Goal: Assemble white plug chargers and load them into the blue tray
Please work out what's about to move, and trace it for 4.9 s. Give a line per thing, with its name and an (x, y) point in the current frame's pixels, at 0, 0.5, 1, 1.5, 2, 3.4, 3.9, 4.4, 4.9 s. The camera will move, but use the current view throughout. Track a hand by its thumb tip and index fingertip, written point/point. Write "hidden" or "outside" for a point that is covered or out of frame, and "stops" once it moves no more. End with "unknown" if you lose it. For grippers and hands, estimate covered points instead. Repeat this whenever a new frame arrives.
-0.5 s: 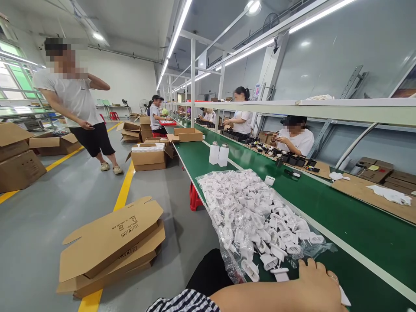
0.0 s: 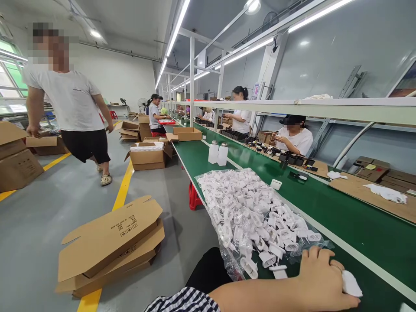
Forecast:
white charger body: (276, 184) (276, 184) (276, 184) (276, 184) (276, 184) outside outside outside outside
small circuit board with white cover: (351, 284) (355, 280) (374, 295) (344, 275) (322, 260) stops
left hand: (355, 297)/(341, 269) (364, 299)/(354, 268) (353, 281)/(352, 270) outside/(381, 284) (341, 251)/(335, 251) outside outside outside outside

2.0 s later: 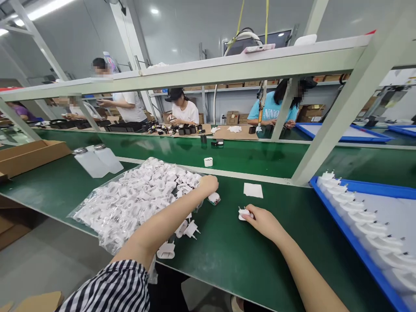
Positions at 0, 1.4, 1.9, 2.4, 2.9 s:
white charger body: (208, 162) (245, 202) stops
white pronged plug cap: (244, 214) (252, 198) stops
left hand: (217, 182)/(216, 184) (249, 207)/(249, 194) (250, 204)/(249, 193) (248, 207)/(243, 205) (248, 206)/(246, 202)
right hand: (244, 213)/(248, 217) (253, 199)/(250, 195) (252, 200)/(249, 195) (251, 203)/(253, 202) (251, 205)/(252, 203)

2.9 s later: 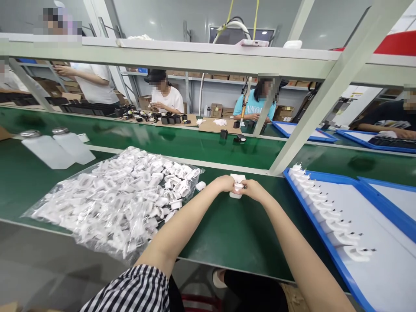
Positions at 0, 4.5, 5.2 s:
white charger body: (83, 138) (159, 132) (225, 182)
left hand: (235, 194)/(233, 190) (161, 142)/(160, 137) (223, 186)/(222, 176)

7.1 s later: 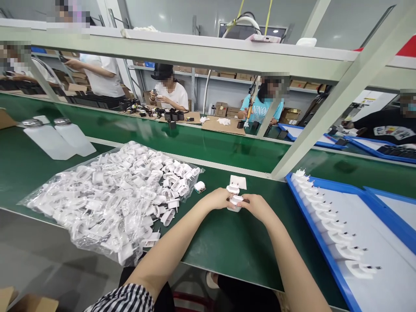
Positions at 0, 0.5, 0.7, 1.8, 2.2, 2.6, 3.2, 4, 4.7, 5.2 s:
white charger body: (233, 190) (233, 190) (233, 190) (236, 197) (234, 196) (257, 221) outside (380, 304) (381, 302) (388, 303)
white charger body: (235, 205) (234, 206) (234, 211) (232, 207) (234, 203) (250, 230) outside outside outside outside
left hand: (234, 207)/(231, 206) (231, 207)/(232, 201) (232, 212)/(232, 209) (232, 220)/(234, 189) (238, 216)/(236, 194) (252, 231)/(251, 205) (249, 218)/(249, 220) (252, 229)/(244, 230) (251, 231)/(244, 229) (247, 227)/(243, 226)
right hand: (238, 202)/(240, 207) (238, 202)/(241, 206) (237, 210)/(240, 212) (232, 217)/(234, 206) (234, 221)/(235, 191) (245, 246)/(248, 213) outside/(402, 299) outside/(363, 269) outside/(364, 282) unknown

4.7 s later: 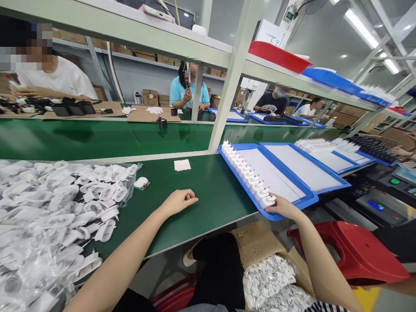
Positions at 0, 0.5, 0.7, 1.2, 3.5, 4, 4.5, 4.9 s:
small circuit board with white cover: (141, 183) (141, 183) (141, 183) hidden (163, 185) (163, 185) (167, 184) (167, 182)
left hand: (197, 198)/(194, 201) (195, 197)/(192, 199) (171, 181)/(169, 179) (161, 187)/(161, 178) unknown

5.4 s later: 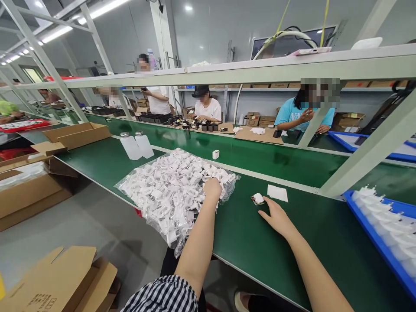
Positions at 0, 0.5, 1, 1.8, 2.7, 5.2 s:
white charger body: (216, 154) (216, 154) (216, 154) (265, 166) (278, 210) hidden
white pronged plug cap: hidden (258, 185) (284, 197) (287, 192) (279, 209) hidden
left hand: (216, 188)/(217, 183) (256, 185)/(262, 182) (259, 169)/(257, 168) (262, 174)/(258, 167) (277, 218)/(276, 205) unknown
right hand: (261, 209)/(260, 197) (277, 192)/(268, 190) (280, 195)/(280, 190) (288, 193)/(288, 191) (280, 211)/(277, 207) outside

